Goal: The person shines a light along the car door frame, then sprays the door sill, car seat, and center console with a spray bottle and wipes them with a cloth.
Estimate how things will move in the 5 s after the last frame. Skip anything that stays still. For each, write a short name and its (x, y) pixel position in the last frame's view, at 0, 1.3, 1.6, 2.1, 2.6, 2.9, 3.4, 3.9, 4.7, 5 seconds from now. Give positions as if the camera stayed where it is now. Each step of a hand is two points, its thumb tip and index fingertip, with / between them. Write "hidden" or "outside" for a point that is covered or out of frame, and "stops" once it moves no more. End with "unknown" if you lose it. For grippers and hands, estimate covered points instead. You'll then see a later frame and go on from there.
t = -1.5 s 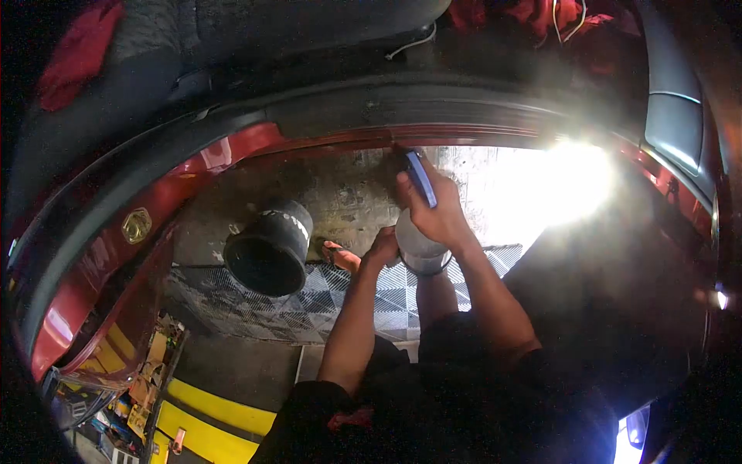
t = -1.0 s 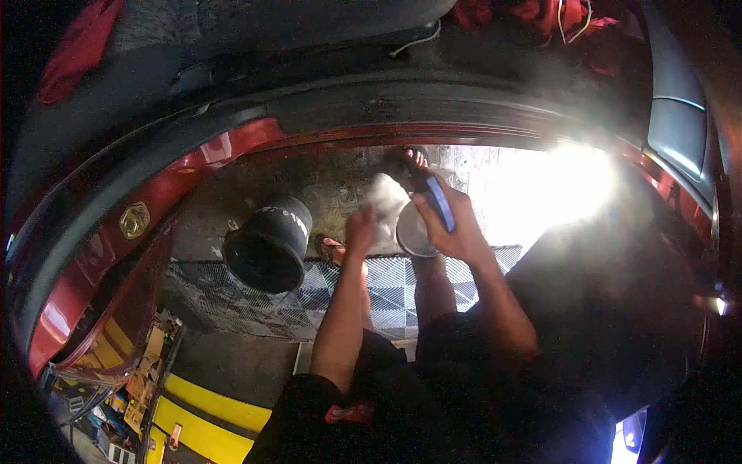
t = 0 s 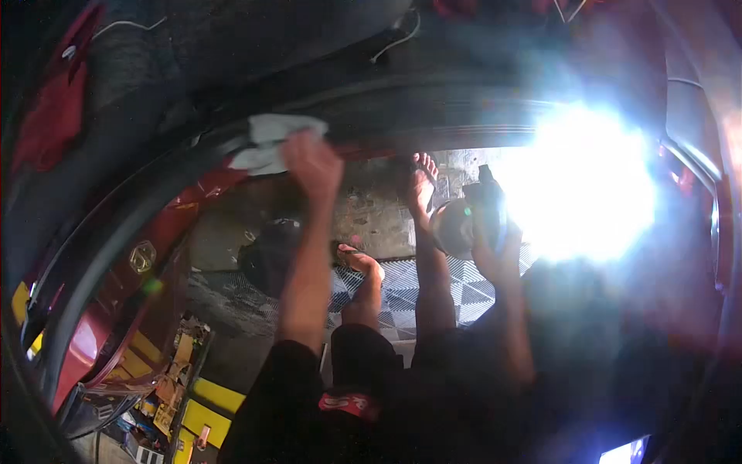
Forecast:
clear spray bottle with blue handle: (468, 224) (429, 196) (311, 196) (284, 202) (216, 200) (220, 188) (208, 197) (202, 197) (251, 160) (255, 162)
light grey cloth: (276, 142) (280, 160) (326, 190) hidden hidden hidden hidden hidden (183, 130) (221, 108)
left hand: (323, 140)/(318, 132) (279, 164)/(272, 157) (306, 202)/(306, 188) (367, 190)/(364, 173) (343, 162)/(346, 153) (340, 168)/(344, 161) (330, 172)/(335, 164) (308, 176)/(314, 167) (181, 111)/(171, 131) (224, 100)/(216, 113)
right hand: (479, 212)/(480, 190) (424, 168)/(428, 127) (292, 165)/(281, 135) (244, 165)/(245, 144) (189, 183)/(186, 157) (186, 176)/(191, 155) (180, 187)/(181, 168) (190, 194)/(189, 167) (221, 123)/(242, 76) (235, 143)/(250, 87)

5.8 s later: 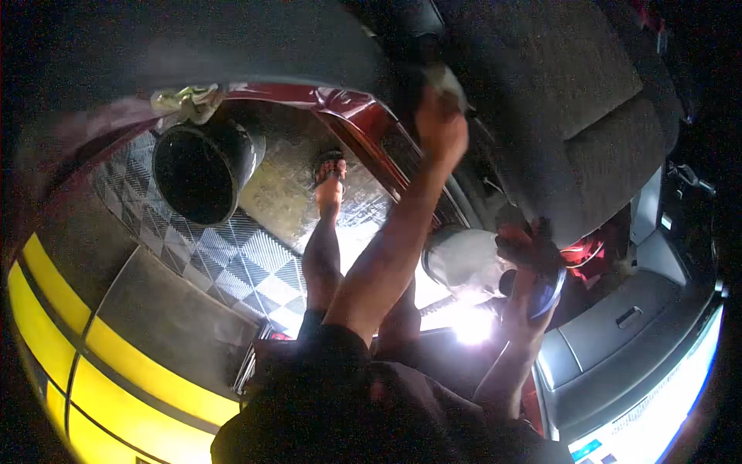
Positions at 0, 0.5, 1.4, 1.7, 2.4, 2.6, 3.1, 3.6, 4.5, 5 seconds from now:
clear spray bottle with blue handle: (487, 267) (453, 268) (446, 261) (447, 262) (448, 268) (446, 265) (446, 263) (443, 256) (485, 306) (497, 305)
light grey cloth: (443, 85) (442, 205) (414, 239) (416, 241) (415, 244) (415, 243) (416, 242) (414, 237) (472, 172) (494, 176)
left hand: (453, 95)/(448, 81) (422, 234)/(424, 223) (424, 242)/(413, 204) (423, 242)/(414, 206) (424, 243)/(411, 207) (427, 244)/(413, 206) (430, 240)/(414, 204) (424, 235)/(417, 208) (505, 173)/(493, 155) (503, 177)/(491, 157)
right hand: (524, 267)/(538, 233) (472, 237)/(479, 229) (476, 221)/(487, 221) (469, 231)/(491, 224) (474, 240)/(497, 236) (473, 232)/(485, 231) (467, 235)/(490, 225) (466, 222)/(491, 212) (500, 310)/(509, 296) (525, 322)/(529, 300)

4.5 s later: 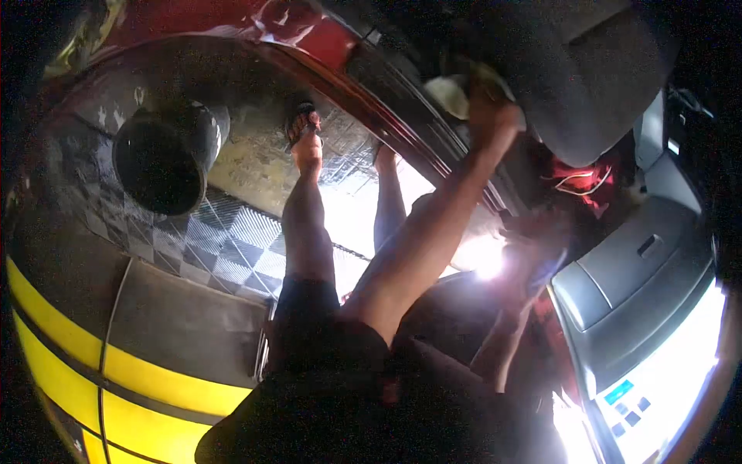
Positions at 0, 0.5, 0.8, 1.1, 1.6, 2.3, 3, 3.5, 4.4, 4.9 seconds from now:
clear spray bottle with blue handle: (504, 244) (520, 241) (515, 240) (516, 250) (514, 242) (518, 226) (532, 226) (591, 236) hidden hidden
light grey cloth: (461, 93) (488, 93) (454, 54) (469, 67) outside outside (389, 20) (396, 124) (278, 260) (202, 341)
left hand: (501, 89)/(483, 72) (499, 93)/(481, 72) (489, 77)/(469, 54) (498, 82)/(483, 56) outside outside outside (306, 127)/(233, 75) (249, 353)/(184, 328) (157, 457)/(106, 398)
right hand: (524, 246)/(530, 229) (556, 258)/(556, 231) (562, 263)/(571, 236) (564, 272)/(572, 241) (572, 272)/(580, 241) (555, 255)/(573, 226) (550, 230)/(560, 206) (607, 230)/(583, 170) unknown

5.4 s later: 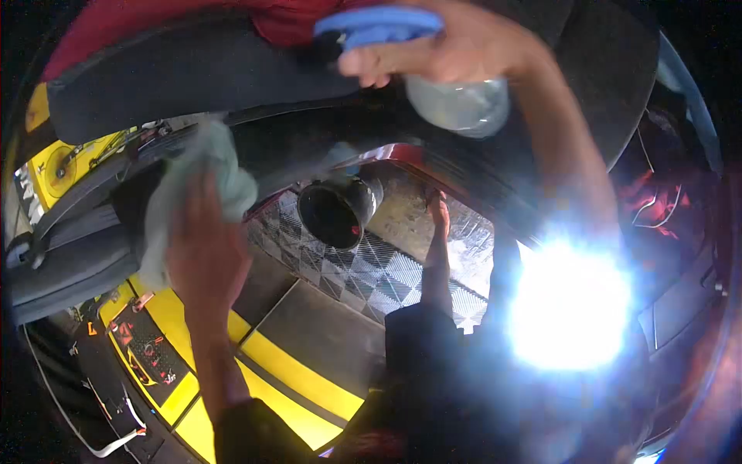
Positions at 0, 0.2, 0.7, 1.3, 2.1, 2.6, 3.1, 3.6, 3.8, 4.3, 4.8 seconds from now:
clear spray bottle with blue handle: (441, 81) (577, 68) (627, 84) (613, 88) (615, 83) (615, 80) (620, 83) (606, 48) (627, 56) (611, 34) (540, 42)
light grey cloth: (199, 186) (314, 138) (190, 176) (366, 111) (391, 124) (136, 181) (384, 116) (422, 138) (438, 153) (455, 13) hidden
left hand: (225, 220)/(205, 190) (350, 145)/(338, 126) (240, 200)/(237, 188) (416, 120)/(398, 114) (409, 143)/(406, 130) (162, 206)/(149, 199) (422, 141)/(403, 123) (416, 166)/(420, 149) (414, 155)/(422, 138) (422, 23)/(420, 15) (491, 64)/(478, 17)
right hand: (361, 95)/(355, 76) (510, 13)/outside (589, 10)/outside (561, 23)/outside (553, 22)/outside (564, 24)/outside (567, 25)/(544, 2) (586, 16)/(577, 3) unknown

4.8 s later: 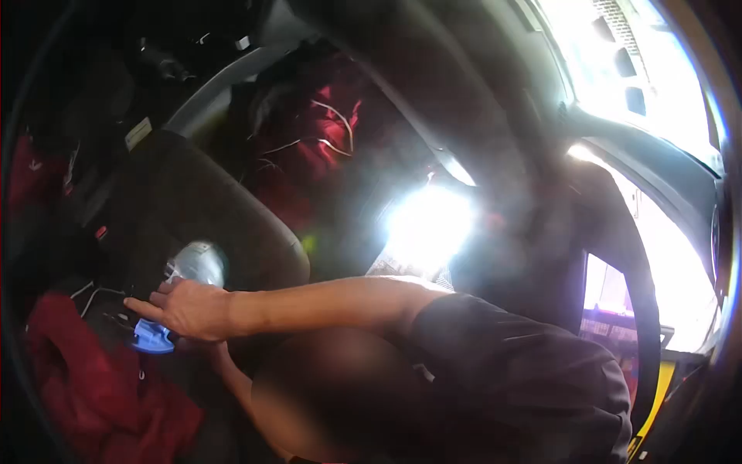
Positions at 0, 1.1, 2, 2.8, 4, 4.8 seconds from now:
clear spray bottle with blue handle: (185, 284) (188, 283) (175, 299) (180, 311) stops
light grey cloth: hidden hidden (164, 265) (166, 279) (162, 289) hidden
black smartphone: hidden outside outside (240, 210) (217, 236) (217, 236)
left hand: (204, 306)/(175, 301) (180, 288)/(165, 289) (174, 293)/(158, 294) (176, 302)/(164, 305) stops
right hand: (182, 329)/(134, 288) outside outside (268, 217)/(238, 181) (378, 255)/(383, 249) (199, 225)/(195, 220)

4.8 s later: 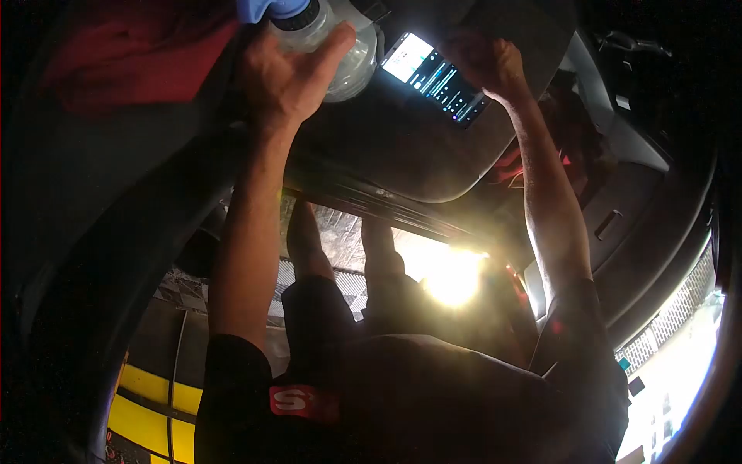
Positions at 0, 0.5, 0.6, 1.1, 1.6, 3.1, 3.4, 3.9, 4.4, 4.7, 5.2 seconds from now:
clear spray bottle with blue handle: (322, 41) (325, 46) (326, 47) (329, 51) (329, 51) (329, 54) (329, 55) (329, 57) (337, 64) (338, 70) (339, 70)
left hand: (346, 28)/(324, 4) (345, 32)/(311, 3) (342, 33)/(310, 5) (345, 31)/(311, 10) (346, 29)/(314, 13) (340, 29)/(308, 11) unknown
right hand: (447, 49)/(451, 40) (453, 44)/(453, 39) (453, 42)/(454, 39) (458, 42)/(455, 39) (455, 53)/(453, 38) (443, 41)/(435, 33) (444, 46)/(434, 34) (450, 67)/(441, 42) (447, 73)/(440, 38) (455, 85)/(437, 39) (448, 72)/(437, 39)

